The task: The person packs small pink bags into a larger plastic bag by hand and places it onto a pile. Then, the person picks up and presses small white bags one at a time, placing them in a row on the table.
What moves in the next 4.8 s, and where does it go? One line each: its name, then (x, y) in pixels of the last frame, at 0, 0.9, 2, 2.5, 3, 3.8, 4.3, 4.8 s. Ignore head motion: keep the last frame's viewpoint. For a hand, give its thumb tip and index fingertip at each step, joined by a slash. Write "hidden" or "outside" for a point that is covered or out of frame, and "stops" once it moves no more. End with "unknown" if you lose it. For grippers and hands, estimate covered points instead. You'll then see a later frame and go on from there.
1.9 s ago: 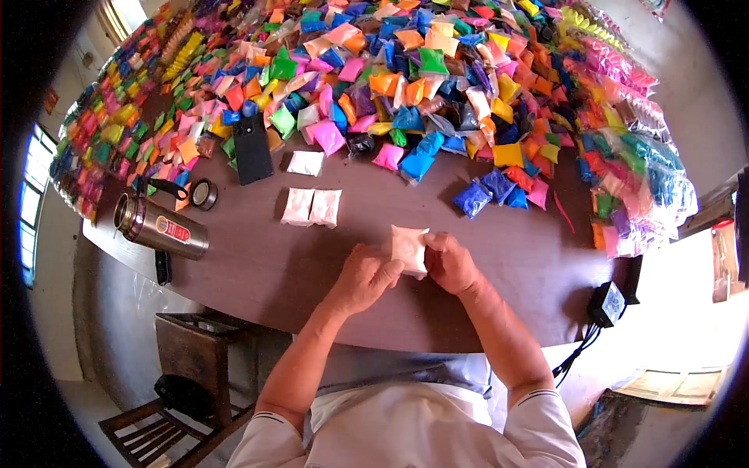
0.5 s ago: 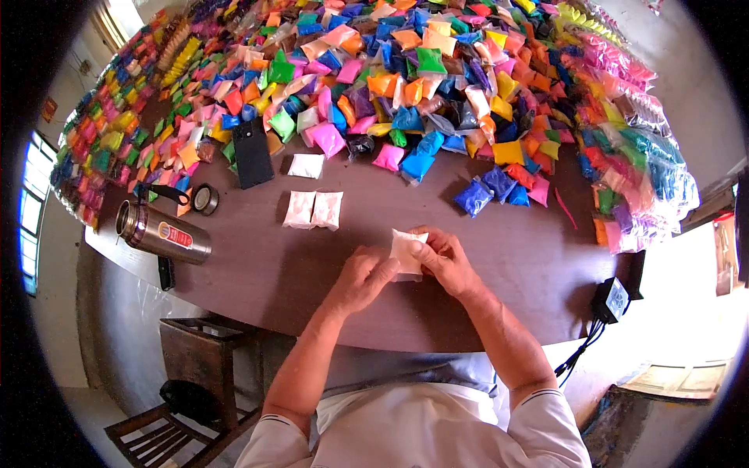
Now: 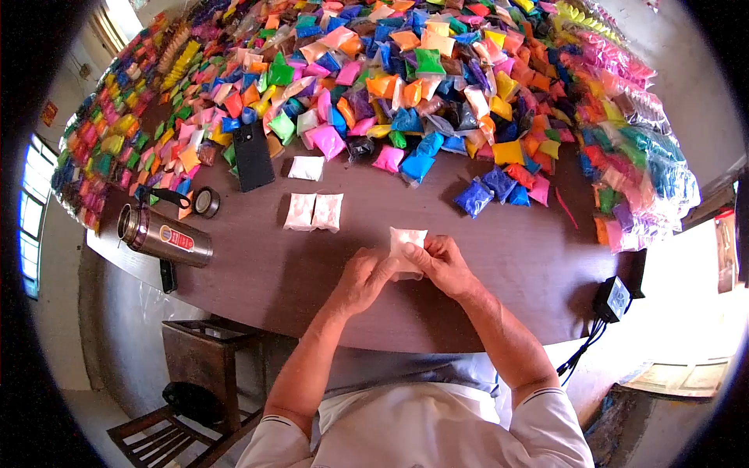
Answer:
right hand: (406, 250)/(397, 261) (408, 251)/(401, 252) (406, 252)/(396, 256) (412, 242)/(402, 252) (406, 252)/(399, 250) (408, 252)/(399, 255) (422, 251)/(402, 244) (408, 264)/(407, 251)

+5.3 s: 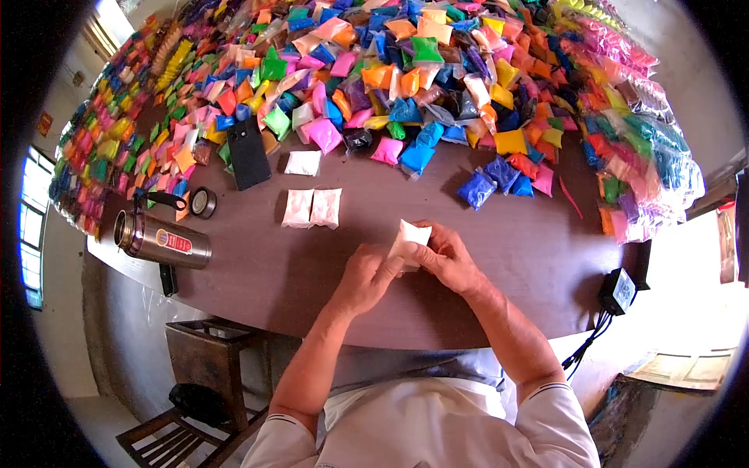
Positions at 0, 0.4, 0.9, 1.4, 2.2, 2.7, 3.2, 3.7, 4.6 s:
small pale pinkish-white bag: (410, 243) (413, 244) (410, 244) (413, 249) (412, 251) (388, 218) (346, 209) stops
left hand: (403, 257)/(401, 259) (410, 261)/(402, 263) (405, 258)/(400, 268) (406, 256)/(404, 265) (409, 257)/(410, 264) (412, 269)/(395, 274) (408, 269)/(403, 266) (411, 273)/(404, 271) (411, 269)/(399, 273)
right hand: (410, 241)/(403, 242) (410, 242)/(404, 249) (416, 241)/(408, 245) (428, 246)/(404, 246) (410, 243)/(407, 246) (396, 214)/(396, 205) (359, 213)/(364, 184) (350, 208)/(354, 191) (477, 129)/(485, 119)

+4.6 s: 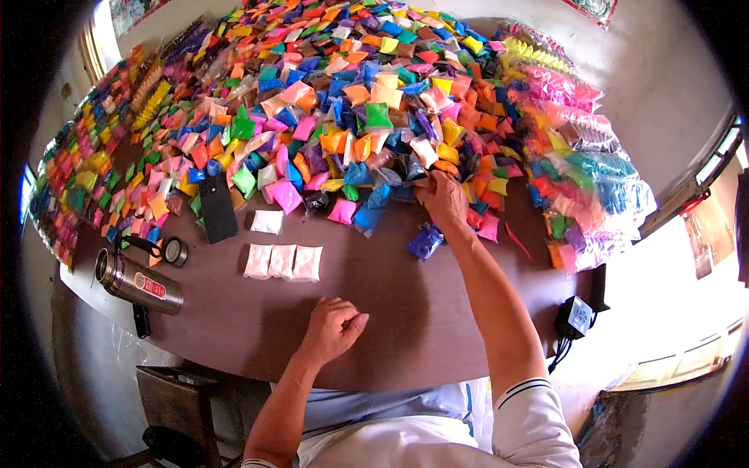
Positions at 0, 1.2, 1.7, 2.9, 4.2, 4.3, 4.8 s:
small pale pinkish-white bag: (424, 184) (365, 298) (369, 302) stops
left hand: (366, 317)/(356, 321) (368, 315)/(365, 311) (364, 312)/(362, 309) (360, 309)/(357, 312) (355, 304)/(352, 316) (355, 305)/(353, 315) (369, 316)/(359, 321)
right hand: (423, 187)/(430, 178) (363, 301)/(358, 303) (363, 298)/(359, 294) (361, 303)/(357, 303) (373, 304)/(356, 296) (371, 306)/(354, 295) (359, 305)/(367, 302)

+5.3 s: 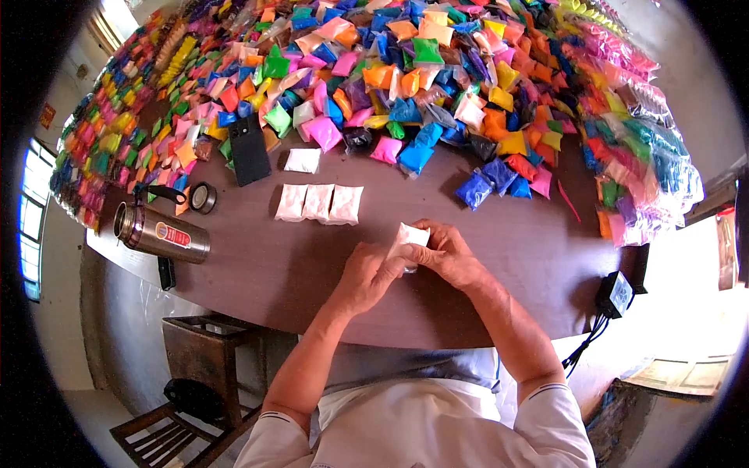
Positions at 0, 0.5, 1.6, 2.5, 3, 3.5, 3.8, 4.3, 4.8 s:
small pale pinkish-white bag: (408, 246) (407, 246) (418, 251) (411, 251) (409, 246) (376, 208) (373, 208) (357, 203) (352, 200)
left hand: (406, 258)/(406, 258) (402, 255)/(399, 264) (407, 259)/(398, 268) (406, 259)/(403, 266) (407, 262)/(395, 274) (408, 268)/(387, 275) (409, 270)/(388, 278) stops
right hand: (405, 249)/(399, 238) (413, 239)/(406, 241) (421, 254)/(406, 238) (408, 246)/(404, 243) (408, 240)/(403, 240) (367, 207)/(383, 184) (379, 216)/(381, 200) (363, 209)/(366, 201) (394, 173)/(396, 163)

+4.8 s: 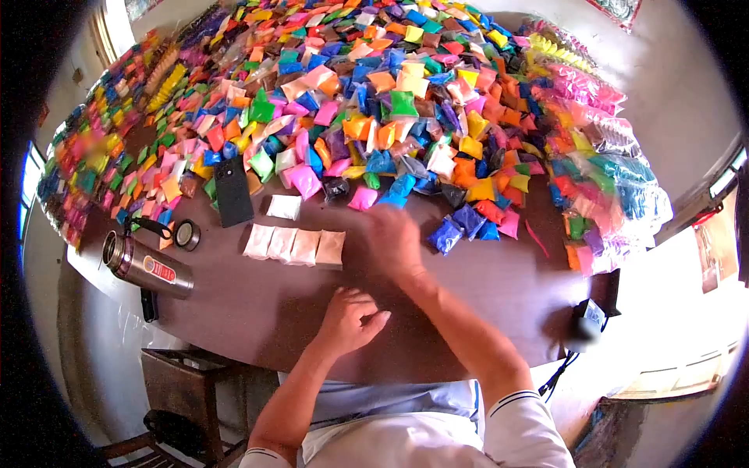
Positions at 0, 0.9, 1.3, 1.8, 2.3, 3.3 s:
small pale pinkish-white bag: (441, 160) (394, 283) (383, 290) (386, 293) stops
left hand: (386, 315)/(371, 319) (385, 315)/(374, 318) (379, 301)/(383, 301) (383, 306)/(384, 297) (385, 309)/(381, 300) (388, 307)/(388, 299)
right hand: (370, 222)/(372, 213) (408, 293)/(399, 275) (393, 292)/(386, 277) (384, 298)/(376, 296) (390, 291)/(381, 292) (401, 298)/(388, 297)

